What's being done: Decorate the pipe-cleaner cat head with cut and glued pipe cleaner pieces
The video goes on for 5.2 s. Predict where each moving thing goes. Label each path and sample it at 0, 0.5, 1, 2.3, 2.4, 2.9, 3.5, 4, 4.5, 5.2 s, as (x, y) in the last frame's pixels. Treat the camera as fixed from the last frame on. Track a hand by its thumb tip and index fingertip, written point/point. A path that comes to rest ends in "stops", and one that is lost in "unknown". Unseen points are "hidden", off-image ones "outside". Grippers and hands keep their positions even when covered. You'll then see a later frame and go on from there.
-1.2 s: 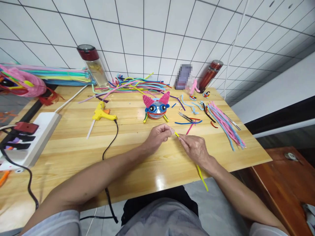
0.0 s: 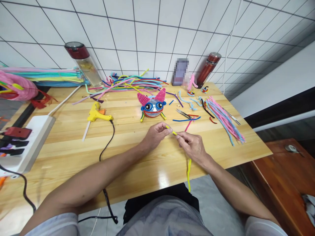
long yellow pipe cleaner: (190, 160) (191, 159) (195, 159) (195, 163) (195, 163) (197, 169) (200, 175) (201, 179) (204, 180) (201, 176)
left hand: (175, 130)/(169, 132) (173, 129)/(166, 133) (170, 125)/(165, 130) (170, 124)/(166, 130) (170, 124)/(165, 130) (170, 124)/(166, 130) (171, 124)/(168, 130) (171, 124)/(168, 129) (172, 126)/(167, 133) (181, 143)/(173, 143)
right hand: (177, 136)/(173, 138) (174, 138)/(173, 145) (176, 138)/(171, 144) (179, 143)/(176, 149) (180, 143)/(176, 148) (178, 147)/(173, 151) (179, 149)/(173, 153) (180, 150)/(174, 153) (182, 151)/(176, 155) (181, 149)/(174, 155)

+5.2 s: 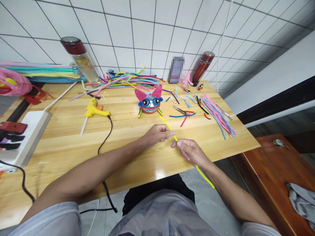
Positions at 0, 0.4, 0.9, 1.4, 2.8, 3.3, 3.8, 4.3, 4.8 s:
long yellow pipe cleaner: (195, 165) (181, 143) (181, 140) (182, 150) (184, 129) (165, 91) (163, 93) (161, 96) (159, 98)
left hand: (177, 135)/(169, 136) (173, 126)/(166, 130) (170, 121)/(165, 126) (171, 124)/(166, 129) (164, 112)/(161, 115) (141, 94)/(138, 92) (145, 96)/(144, 95) stops
right hand: (177, 141)/(171, 148) (180, 144)/(175, 151) (181, 141)/(176, 147) (171, 135)/(172, 138) (177, 120)/(178, 120) (170, 91)/(168, 92) (167, 91)/(165, 93) (166, 97)/(162, 98) (164, 100)/(160, 100)

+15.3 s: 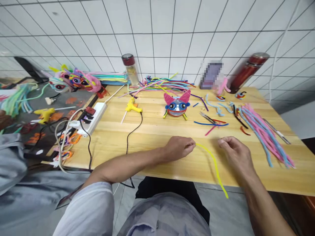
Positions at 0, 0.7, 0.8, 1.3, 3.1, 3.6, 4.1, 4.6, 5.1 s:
long yellow pipe cleaner: (214, 159) (208, 158) (209, 157) (206, 154) (170, 94) (165, 87) (175, 90) (198, 88) (222, 98)
pipe-cleaner cat head with pink ears: (177, 106) (177, 106) (177, 106) (177, 106) (158, 88) (152, 87) stops
pliers with yellow-green handles: (185, 116) (185, 116) (185, 116) (185, 116) (185, 116) (169, 104) (178, 114) (198, 149) (209, 129)
left hand: (192, 146)/(193, 148) (189, 145)/(189, 149) (190, 145)/(189, 149) (189, 143)/(191, 145) (155, 94)/(154, 96) (155, 92)/(157, 93) (154, 93)/(157, 94) (178, 91)/(177, 93) (201, 104)/(199, 105)
right hand: (218, 140)/(219, 144) (231, 152)/(231, 152) (234, 151)/(233, 151) (276, 125)/(276, 124) (162, 96)/(165, 86) (163, 111)/(175, 103) (181, 119)/(182, 115) (197, 164)/(189, 159) (205, 142)/(200, 142)

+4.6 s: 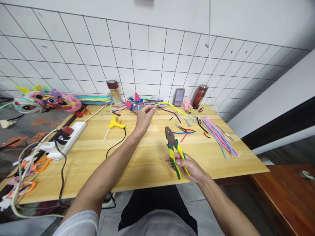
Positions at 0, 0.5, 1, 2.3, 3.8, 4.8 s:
long yellow pipe cleaner: (170, 105) (184, 111) (188, 124) (187, 124) (170, 115) hidden
pliers with yellow-green handles: (174, 149) (182, 136) (182, 133) (181, 135) (173, 135) (182, 126)
left hand: (156, 107)/(156, 109) (173, 116)/(172, 117) (175, 123)/(176, 125) (176, 125)/(176, 129) (163, 118)/(162, 121) (176, 131)/(179, 132)
right hand: (174, 162)/(169, 160) (180, 145)/(177, 146) (179, 140)/(177, 140) (179, 141)/(179, 142) (179, 138)/(176, 130) (187, 130)/(184, 128)

